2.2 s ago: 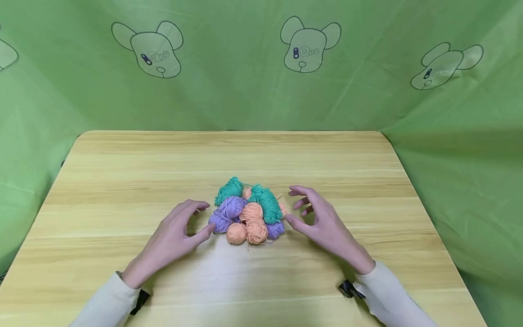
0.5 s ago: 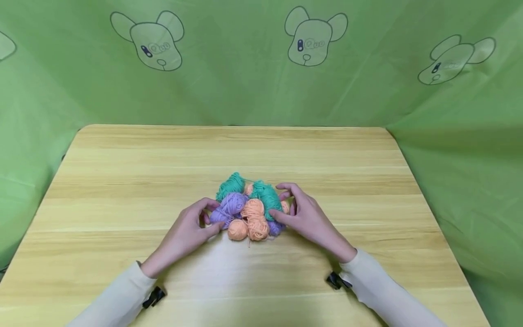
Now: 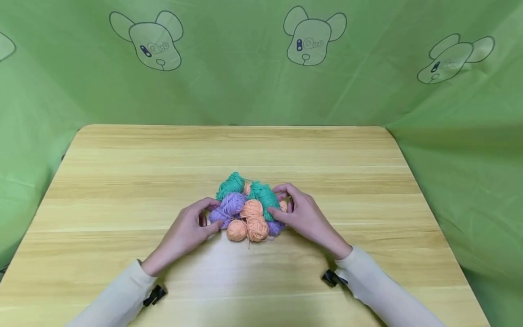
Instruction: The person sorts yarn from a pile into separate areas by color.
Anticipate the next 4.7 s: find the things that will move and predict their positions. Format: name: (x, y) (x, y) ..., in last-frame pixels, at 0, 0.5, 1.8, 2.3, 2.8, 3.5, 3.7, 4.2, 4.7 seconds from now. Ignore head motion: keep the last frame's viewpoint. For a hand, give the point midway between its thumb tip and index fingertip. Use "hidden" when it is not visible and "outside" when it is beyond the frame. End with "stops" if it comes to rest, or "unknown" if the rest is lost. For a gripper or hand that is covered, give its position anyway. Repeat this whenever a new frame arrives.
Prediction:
long teal yarn bundle: (266, 199) (265, 200) (291, 185) (313, 180) (335, 187) (355, 195) (354, 198) stops
right hand: (283, 201) (286, 204) (312, 191) (333, 186) (356, 192) (374, 201) stops

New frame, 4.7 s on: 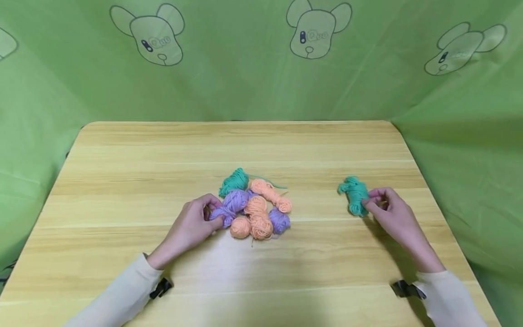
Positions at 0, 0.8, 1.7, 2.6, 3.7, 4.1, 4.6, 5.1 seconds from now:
large purple yarn skein: (230, 206) (223, 203) (201, 198) (159, 203) (133, 210) stops
left hand: (236, 215) (231, 212) (209, 208) (169, 213) (145, 219) (145, 219) (142, 213) (144, 202)
right hand: (377, 196) (375, 183) (308, 171) (261, 178) (248, 182) (245, 183) (248, 182) (249, 176)

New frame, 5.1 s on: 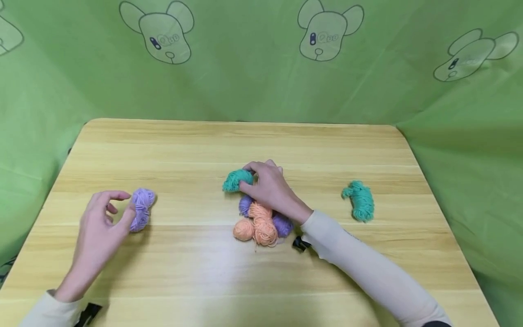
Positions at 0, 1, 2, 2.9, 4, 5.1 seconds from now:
oval teal yarn bundle: (239, 180) (277, 164) (344, 179) (380, 195) (383, 203) (380, 208)
fluffy purple yarn bundle: (246, 205) (246, 205) (246, 205) (246, 205) (248, 203) (224, 199)
left hand: (147, 201) (221, 199) (249, 200) (262, 203) (255, 209) (228, 201)
right hand: (254, 178) (295, 163) (360, 180) (395, 196) (399, 204) (397, 184)

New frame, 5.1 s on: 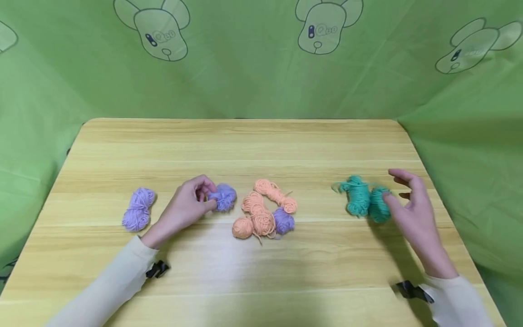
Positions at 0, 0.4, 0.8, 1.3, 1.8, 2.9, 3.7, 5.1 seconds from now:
fluffy purple yarn bundle: (223, 197) (206, 199) (189, 203) (170, 206) (159, 207) (158, 210) stops
thin peach yarn skein: (275, 194) (275, 194) (275, 194) (275, 194) (275, 194) (274, 192) (274, 184) (269, 157)
left hand: (228, 199) (210, 201) (195, 206) (175, 207) (163, 210) (163, 213) (192, 206) (288, 216)
right hand: (398, 180) (376, 171) (346, 169) (311, 179) (292, 191) (288, 193) (291, 185) (287, 158)

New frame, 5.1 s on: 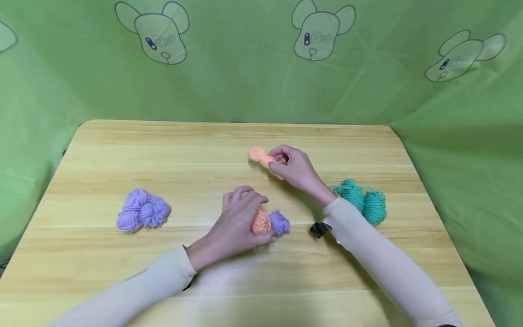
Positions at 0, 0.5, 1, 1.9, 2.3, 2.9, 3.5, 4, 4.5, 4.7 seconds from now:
small purple yarn bundle: (279, 223) (279, 223) (278, 223) (277, 225) (279, 223) (261, 195) (219, 186) (180, 186) (140, 196) (136, 200)
thick peach yarn skein: (261, 223) (261, 223) (261, 223) (261, 223) (261, 223) (261, 223) (261, 223) (261, 223) (255, 211) (253, 210)
left hand: (284, 218) (291, 220) (290, 222) (285, 224) (288, 222) (267, 197) (225, 190) (188, 190) (150, 199) (145, 203)
right hand: (283, 161) (279, 159) (278, 156) (285, 151) (289, 151) (288, 163) (276, 182) (266, 201) (262, 209) (262, 210)

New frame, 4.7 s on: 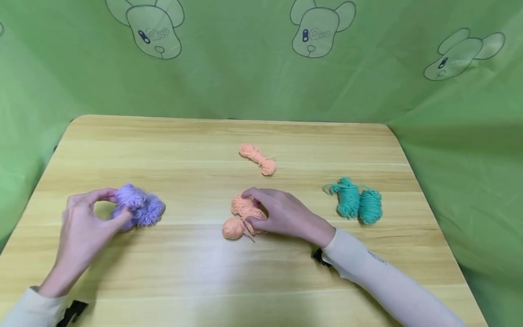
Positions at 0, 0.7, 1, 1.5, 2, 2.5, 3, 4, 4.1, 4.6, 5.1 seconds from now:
thick peach yarn skein: (248, 213) (249, 205) (251, 188) (253, 164) (257, 158) stops
round peach yarn ball: (233, 228) (233, 228) (233, 228) (233, 228) (233, 228) (233, 228) (233, 228) (233, 228) (234, 228) (234, 226) (231, 215)
left hand: (139, 201) (143, 209) (146, 207) (144, 206) (147, 201) (197, 210) (223, 217) (248, 225) (248, 226) (248, 227) (244, 214)
right hand: (259, 209) (265, 202) (269, 184) (274, 163) (276, 155) (277, 151) (281, 151) (294, 186) (295, 189) (299, 204) (304, 214)

